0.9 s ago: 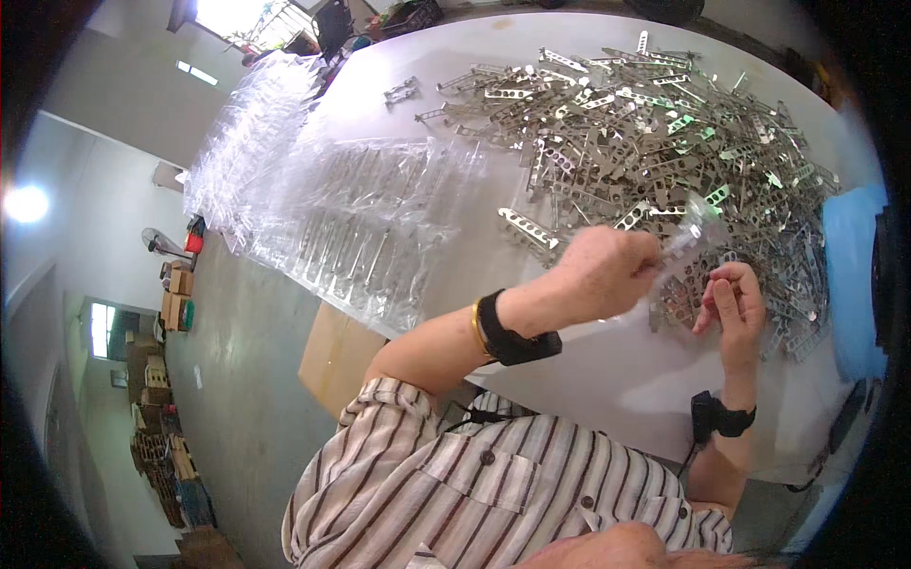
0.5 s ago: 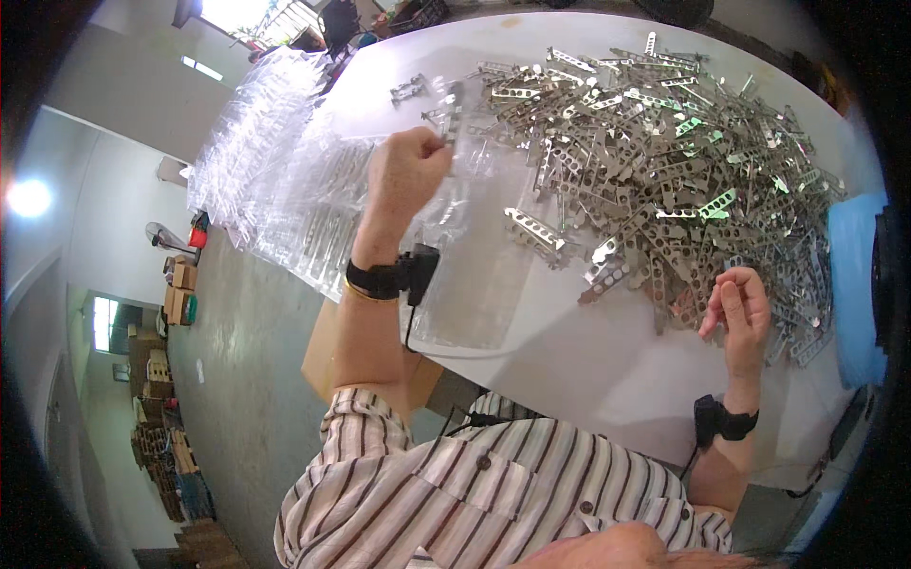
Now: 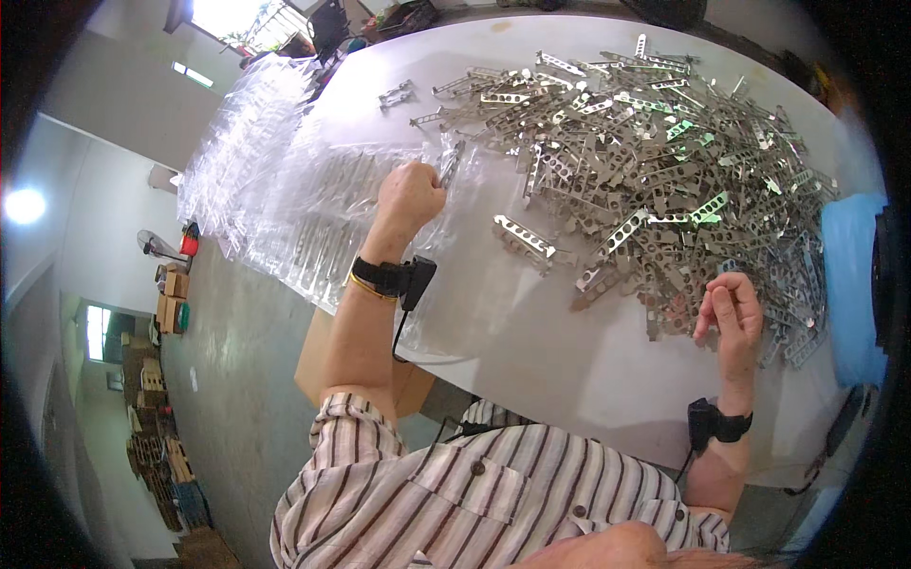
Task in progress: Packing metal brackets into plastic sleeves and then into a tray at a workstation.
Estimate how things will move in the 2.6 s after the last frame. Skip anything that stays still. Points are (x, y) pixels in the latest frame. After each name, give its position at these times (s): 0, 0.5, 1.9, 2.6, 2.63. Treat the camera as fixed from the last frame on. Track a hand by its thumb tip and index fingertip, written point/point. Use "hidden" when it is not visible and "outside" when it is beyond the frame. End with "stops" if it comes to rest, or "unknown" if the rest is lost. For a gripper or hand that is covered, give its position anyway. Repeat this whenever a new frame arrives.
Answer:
metal bracket in clear plastic sleeve: (450, 165) (457, 175) (457, 188) stops
left hand: (436, 192)/(430, 188) (443, 199)/(438, 196) (660, 520)/(662, 442) (703, 499)/(690, 414) (704, 501)/(692, 415)

